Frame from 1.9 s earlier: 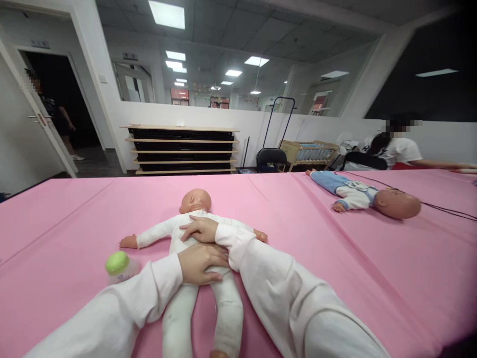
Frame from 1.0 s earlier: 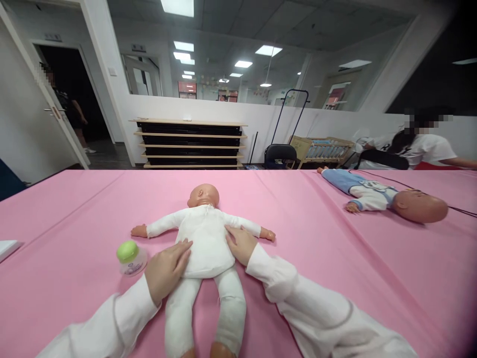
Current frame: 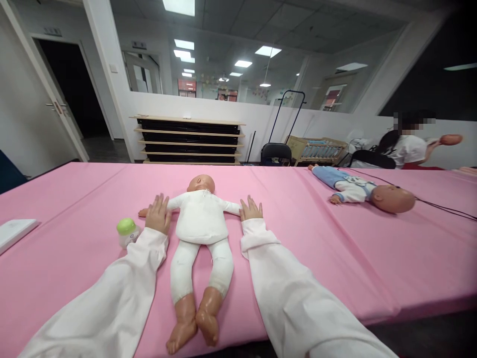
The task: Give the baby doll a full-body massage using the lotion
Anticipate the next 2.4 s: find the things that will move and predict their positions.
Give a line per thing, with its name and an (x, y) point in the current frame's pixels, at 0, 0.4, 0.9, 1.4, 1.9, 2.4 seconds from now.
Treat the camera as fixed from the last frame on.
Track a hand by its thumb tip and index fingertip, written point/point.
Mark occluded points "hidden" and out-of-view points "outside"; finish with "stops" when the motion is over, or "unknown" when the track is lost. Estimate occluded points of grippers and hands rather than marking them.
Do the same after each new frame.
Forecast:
left hand: (170, 211)/(169, 200) (185, 305)/(199, 299) (187, 296)/(200, 284) (195, 225)/(198, 225) (196, 207)/(199, 208) (197, 206)/(199, 205)
right hand: (238, 211)/(239, 201) (218, 307)/(204, 294) (217, 318)/(198, 290) (212, 226)/(208, 222) (206, 208)/(203, 205) (202, 208)/(201, 204)

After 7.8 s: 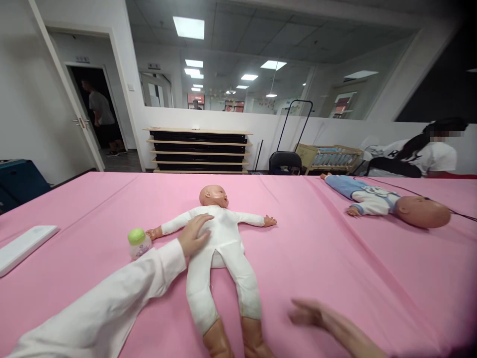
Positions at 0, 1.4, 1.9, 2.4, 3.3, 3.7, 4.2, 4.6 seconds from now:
left hand: (212, 230)/(215, 218) (189, 246)/(192, 229) stops

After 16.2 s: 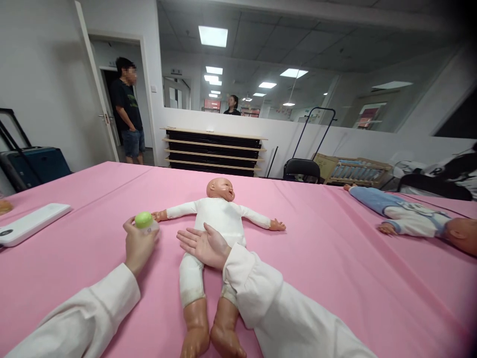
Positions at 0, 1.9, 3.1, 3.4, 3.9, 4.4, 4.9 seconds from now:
left hand: (158, 224)/(137, 212) (251, 267)/(257, 230) (214, 179)/(216, 178) (214, 184)/(214, 179) stops

